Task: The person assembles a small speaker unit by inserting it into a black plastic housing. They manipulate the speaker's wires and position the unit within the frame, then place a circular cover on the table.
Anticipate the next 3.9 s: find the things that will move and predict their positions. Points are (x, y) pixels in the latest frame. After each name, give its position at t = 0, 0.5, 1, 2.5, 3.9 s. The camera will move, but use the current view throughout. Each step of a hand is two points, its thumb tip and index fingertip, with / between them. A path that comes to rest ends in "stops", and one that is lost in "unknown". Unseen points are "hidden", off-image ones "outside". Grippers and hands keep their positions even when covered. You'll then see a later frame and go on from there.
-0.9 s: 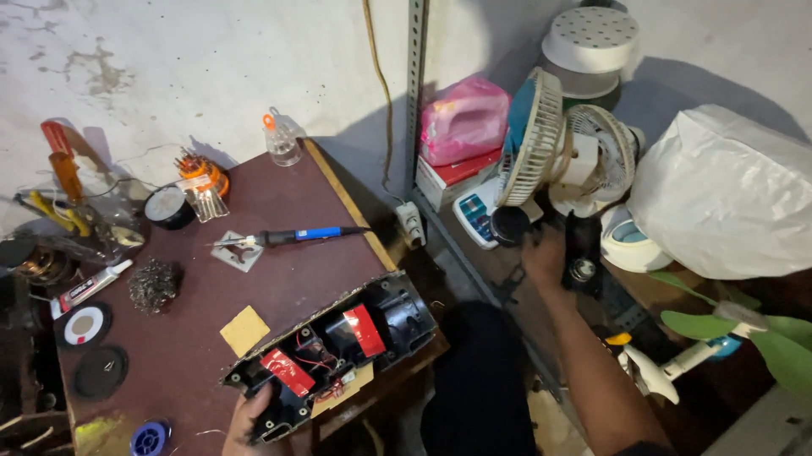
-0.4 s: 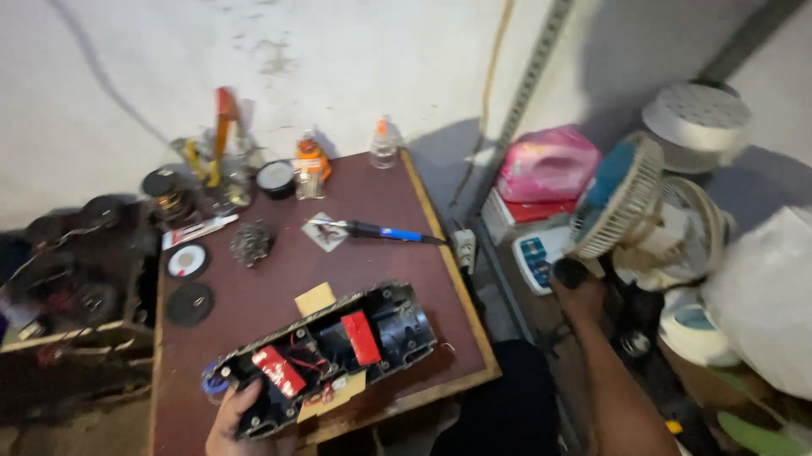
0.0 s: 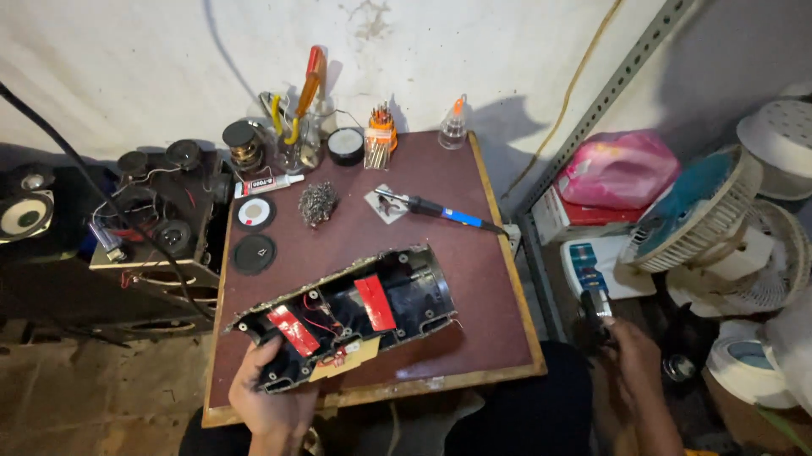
black plastic speaker housing with red tape: (343, 319) (321, 329) (303, 340) (667, 370) hidden
round black speaker end cover: (594, 317) (536, 264) (437, 281) (458, 283) (372, 311)
left hand: (276, 343)/(277, 318) (250, 359)/(256, 325) (223, 378)/(229, 355) (436, 293)/(434, 269) (402, 342)/(351, 280)
right hand: (610, 318)/(604, 319) (584, 268)/(524, 245) (433, 313)/(451, 248) (626, 380)/(667, 386) (606, 310)/(621, 302)

